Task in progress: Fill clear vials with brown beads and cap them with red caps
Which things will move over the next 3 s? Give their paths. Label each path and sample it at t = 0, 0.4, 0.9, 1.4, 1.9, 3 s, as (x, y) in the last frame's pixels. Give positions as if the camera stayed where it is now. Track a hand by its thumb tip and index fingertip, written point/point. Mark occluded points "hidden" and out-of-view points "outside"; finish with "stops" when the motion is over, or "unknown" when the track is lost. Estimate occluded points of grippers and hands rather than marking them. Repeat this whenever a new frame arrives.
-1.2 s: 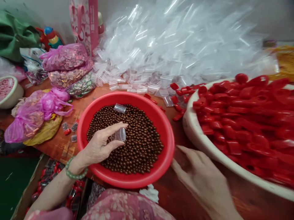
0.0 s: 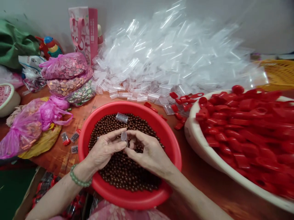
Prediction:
clear plastic vial: (124, 136) (137, 143) (135, 154) (130, 154) (124, 155) (122, 155)
left hand: (128, 144)/(127, 130) (95, 142)/(91, 129) unknown
right hand: (125, 147)/(122, 137) (138, 141)/(139, 143) (138, 154)/(136, 156) (129, 171)/(126, 162) (128, 163)/(122, 154) (147, 113)/(148, 108)

